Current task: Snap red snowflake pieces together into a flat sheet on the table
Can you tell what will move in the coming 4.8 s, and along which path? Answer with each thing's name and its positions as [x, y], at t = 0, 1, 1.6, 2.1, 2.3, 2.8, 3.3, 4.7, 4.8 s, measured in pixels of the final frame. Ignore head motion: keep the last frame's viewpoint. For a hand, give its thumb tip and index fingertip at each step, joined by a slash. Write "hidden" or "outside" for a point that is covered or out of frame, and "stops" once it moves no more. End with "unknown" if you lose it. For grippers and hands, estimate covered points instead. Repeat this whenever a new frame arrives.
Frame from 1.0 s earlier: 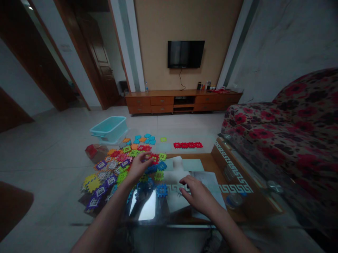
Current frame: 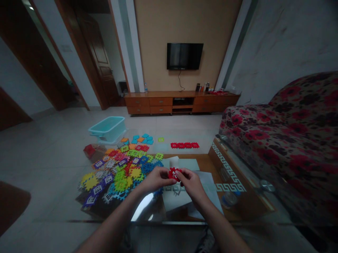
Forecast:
red snowflake piece: [174, 174] [176, 171] [177, 170] [179, 173] [179, 176] [180, 175] [182, 173] stops
red snowflake piece: [142, 148] [142, 148] [147, 153] [152, 160] [148, 170] [151, 168] [154, 166] [164, 175] [164, 175]
left hand: [177, 183]/[176, 180] [151, 155]/[149, 152] [151, 152]/[152, 148] [152, 161]/[151, 159] [146, 167]/[148, 163] [137, 168]/[145, 160] [155, 167]/[152, 158] [163, 171]/[161, 170] [161, 169]/[164, 168]
right hand: [176, 171]/[174, 174] [178, 167]/[177, 170] [178, 166]/[177, 169] [180, 168]/[180, 171] [180, 171]/[180, 174] [180, 170]/[180, 174] [183, 167]/[182, 172] [181, 173]/[180, 167] [181, 172]/[182, 165]

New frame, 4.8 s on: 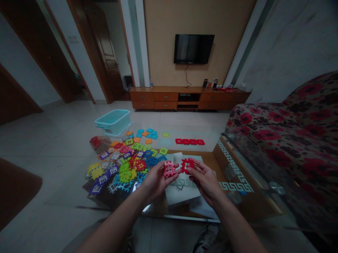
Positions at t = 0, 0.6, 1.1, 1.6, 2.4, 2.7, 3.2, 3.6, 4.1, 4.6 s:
red snowflake piece: [187, 166] [184, 174] [183, 177] [180, 179] [180, 178] [179, 178] [179, 178] [179, 178] [180, 177] [181, 176]
red snowflake piece: [169, 169] [176, 174] [180, 179] [179, 180] [179, 179] [178, 179] [178, 178] [178, 178] [179, 178] [181, 177]
left hand: [166, 163]/[169, 162] [171, 166]/[181, 167] [177, 174]/[185, 171] [179, 177]/[182, 170] [180, 177]/[183, 170] [180, 177]/[182, 170] [179, 177]/[182, 169] [179, 176]/[182, 170] [179, 177]/[182, 170] [184, 182]/[180, 177]
right hand: [188, 168]/[188, 160] [187, 168]/[185, 163] [186, 169]/[186, 167] [182, 176]/[179, 167] [179, 187]/[177, 169] [179, 188]/[177, 169] [182, 187]/[178, 169] [183, 186]/[178, 170] [184, 185]/[180, 170] [185, 183]/[182, 171]

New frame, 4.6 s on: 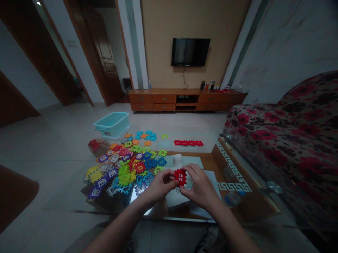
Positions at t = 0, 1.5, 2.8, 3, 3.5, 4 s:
red snowflake piece: [180, 177] [173, 167] [176, 168] [177, 164] [177, 153] [179, 148]
red snowflake piece: [180, 178] [173, 167] [176, 169] [177, 165] [177, 154] [179, 148]
left hand: [183, 183]/[179, 178] [174, 171]/[171, 169] [175, 171]/[172, 168] [175, 174]/[171, 170] [172, 194]/[178, 186] [184, 217]/[186, 208]
right hand: [184, 184]/[181, 172] [182, 176]/[183, 169] [183, 175]/[182, 172] [182, 172]/[182, 170] [181, 158]/[181, 157] [182, 152]/[182, 152]

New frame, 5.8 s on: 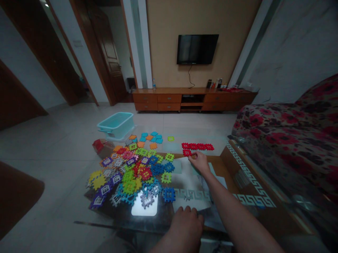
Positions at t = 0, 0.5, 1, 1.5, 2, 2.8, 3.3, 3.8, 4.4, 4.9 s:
left hand: [198, 239]/[201, 224] [197, 240]/[201, 224] [199, 241]/[200, 223] [198, 241]/[200, 224] [198, 240]/[200, 224] [199, 240]/[200, 225] [198, 241]/[200, 225] [199, 243]/[201, 225] [198, 240]/[200, 225] [191, 226]/[194, 217]
right hand: [190, 156]/[192, 156] [190, 156]/[191, 155] [190, 156]/[191, 155] [190, 156]/[192, 155] [190, 156]/[191, 155] [190, 156]/[192, 155] [190, 156]/[192, 155] [190, 156]/[192, 155] [190, 156]/[192, 154] [200, 152]/[198, 154]

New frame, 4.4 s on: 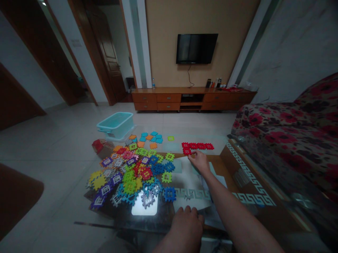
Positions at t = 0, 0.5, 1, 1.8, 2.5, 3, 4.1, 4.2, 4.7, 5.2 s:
red snowflake piece: [145, 172] [145, 172] [145, 172] [149, 171] [177, 181] [186, 191] [188, 187] stops
left hand: [199, 239]/[201, 224] [192, 225]/[194, 216] [161, 182]/[164, 174] [148, 176]/[151, 163] [180, 182]/[178, 175] [184, 185]/[182, 185] [137, 161]/[134, 163] [138, 160]/[134, 162] [135, 158]/[131, 157] [133, 159]/[132, 158]
right hand: [190, 155]/[192, 154] [200, 151]/[198, 154] [202, 165]/[201, 168] [194, 196]/[191, 191] [189, 185]/[186, 181] [185, 187]/[185, 189] [188, 183]/[189, 188] stops

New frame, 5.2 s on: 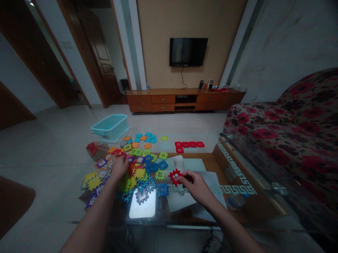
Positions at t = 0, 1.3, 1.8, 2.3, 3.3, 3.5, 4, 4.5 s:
red snowflake piece: [176, 177] [184, 171] [186, 169] [183, 172] [180, 179] [178, 180] stops
red snowflake piece: [121, 155] [162, 169] [171, 171] [173, 175] [178, 182] stops
left hand: [127, 159]/[127, 158] [162, 167]/[163, 166] [164, 167]/[170, 166] [168, 169]/[175, 168] [176, 178]/[180, 176] stops
right hand: [179, 177]/[178, 180] [186, 170]/[185, 170] [186, 170]/[187, 168] [185, 170]/[183, 166] [180, 177]/[180, 171] [179, 178]/[179, 171] [178, 189]/[175, 171] [179, 189]/[176, 173]

